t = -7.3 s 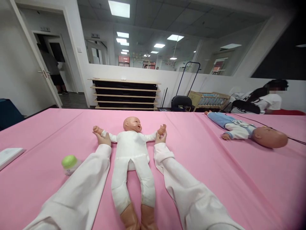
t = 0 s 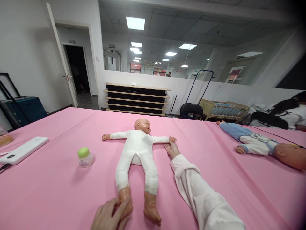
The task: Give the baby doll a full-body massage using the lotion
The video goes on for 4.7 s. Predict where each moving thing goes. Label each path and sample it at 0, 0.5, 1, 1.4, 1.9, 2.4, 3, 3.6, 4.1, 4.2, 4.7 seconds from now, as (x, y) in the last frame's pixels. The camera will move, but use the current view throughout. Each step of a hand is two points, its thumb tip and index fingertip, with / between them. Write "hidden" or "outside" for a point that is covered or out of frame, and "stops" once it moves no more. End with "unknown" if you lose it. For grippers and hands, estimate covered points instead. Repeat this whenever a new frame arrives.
left hand: (123, 214)/(128, 200) (105, 139)/(106, 141) (149, 148)/(150, 149) (108, 165)/(102, 166) (146, 148)/(148, 150) (114, 148)/(111, 148) (151, 150)/(154, 152) (100, 154)/(99, 154) (148, 150)/(150, 154) (143, 145)/(145, 149) (114, 185)/(111, 181)

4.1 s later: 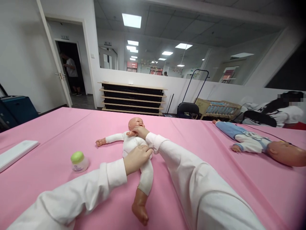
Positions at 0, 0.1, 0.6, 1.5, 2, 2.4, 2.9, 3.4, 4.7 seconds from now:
left hand: (147, 152)/(148, 156) (141, 148)/(144, 152) (111, 192)/(108, 187) (126, 165)/(127, 152) (165, 142)/(164, 139) unknown
right hand: (134, 134)/(132, 131) (139, 130)/(137, 127) (168, 138)/(172, 136) (143, 175)/(143, 158) (173, 138)/(174, 142) (174, 137)/(173, 136) (172, 138)/(171, 138) (172, 138)/(171, 137) (121, 121)/(120, 120)

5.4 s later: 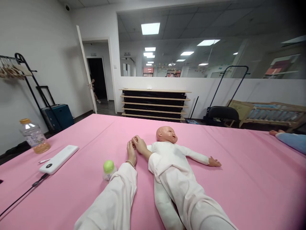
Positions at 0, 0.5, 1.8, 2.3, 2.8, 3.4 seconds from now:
baby doll with white cloth body: (168, 160) (172, 166) (191, 173) (193, 175) (181, 173) (182, 174)
left hand: (131, 140)/(135, 140) (129, 144)/(129, 146) (180, 200)/(174, 179) (193, 216)/(182, 184) outside outside
right hand: (156, 128)/(154, 131) (140, 145)/(139, 142) (190, 195)/(178, 194) (194, 199)/(182, 201) outside outside

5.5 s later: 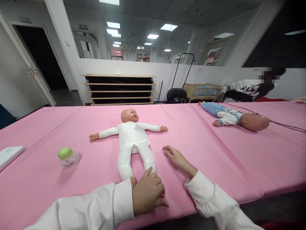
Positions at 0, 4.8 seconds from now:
left hand: (171, 209)/(166, 195) (130, 140)/(130, 133)
right hand: (164, 149)/(162, 148) (134, 110)/(132, 111)

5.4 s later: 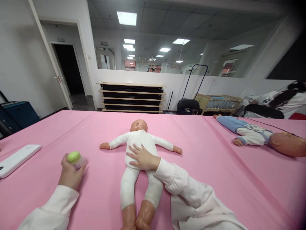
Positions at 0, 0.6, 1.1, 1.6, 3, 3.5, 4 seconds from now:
small lotion jar with green lid: (94, 160) (116, 158) (97, 159) stops
right hand: (129, 158)/(125, 149) (127, 151)/(117, 152) (135, 151)/(125, 147) (133, 138)/(127, 133) (141, 142)/(137, 138) (136, 142)/(129, 140) (135, 146)/(128, 150)

